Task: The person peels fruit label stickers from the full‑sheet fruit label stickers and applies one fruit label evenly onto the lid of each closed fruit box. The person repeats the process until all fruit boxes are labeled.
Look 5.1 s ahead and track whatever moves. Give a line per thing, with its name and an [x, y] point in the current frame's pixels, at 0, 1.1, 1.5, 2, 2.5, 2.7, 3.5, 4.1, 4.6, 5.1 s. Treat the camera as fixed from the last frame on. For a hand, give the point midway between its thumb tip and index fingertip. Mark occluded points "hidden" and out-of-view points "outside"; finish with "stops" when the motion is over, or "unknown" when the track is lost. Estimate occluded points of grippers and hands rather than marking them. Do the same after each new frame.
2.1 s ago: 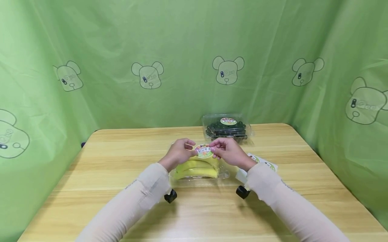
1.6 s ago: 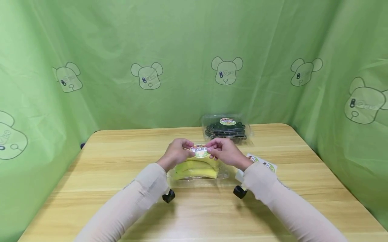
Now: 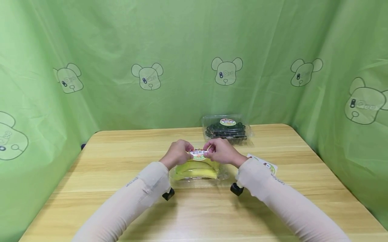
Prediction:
left hand: [203, 154] [203, 154] [203, 154] [203, 154] [204, 153] [204, 155] [205, 151] [178, 132] [165, 151] [174, 161]
right hand: [213, 154] [213, 154] [214, 154] [214, 154] [213, 152] [214, 152] [215, 149] [236, 134] [246, 144] [236, 156]

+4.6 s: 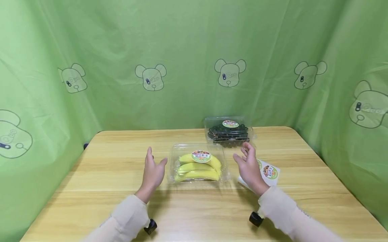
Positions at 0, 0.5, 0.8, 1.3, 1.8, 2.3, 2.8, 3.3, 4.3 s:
oval fruit label sticker: [201, 157] [201, 157] [201, 157] [201, 157] [199, 155] [194, 151] [187, 147] [184, 143] [181, 131]
clear plastic box of bananas: [198, 166] [198, 166] [198, 166] [198, 166] [196, 165] [192, 162] [184, 157] [182, 153] [179, 140]
left hand: [168, 151] [176, 162] [179, 161] [181, 162] [180, 162] [176, 158] [170, 153] [166, 150] [166, 137]
right hand: [249, 146] [239, 158] [234, 160] [232, 161] [230, 160] [225, 155] [218, 150] [214, 146] [209, 135]

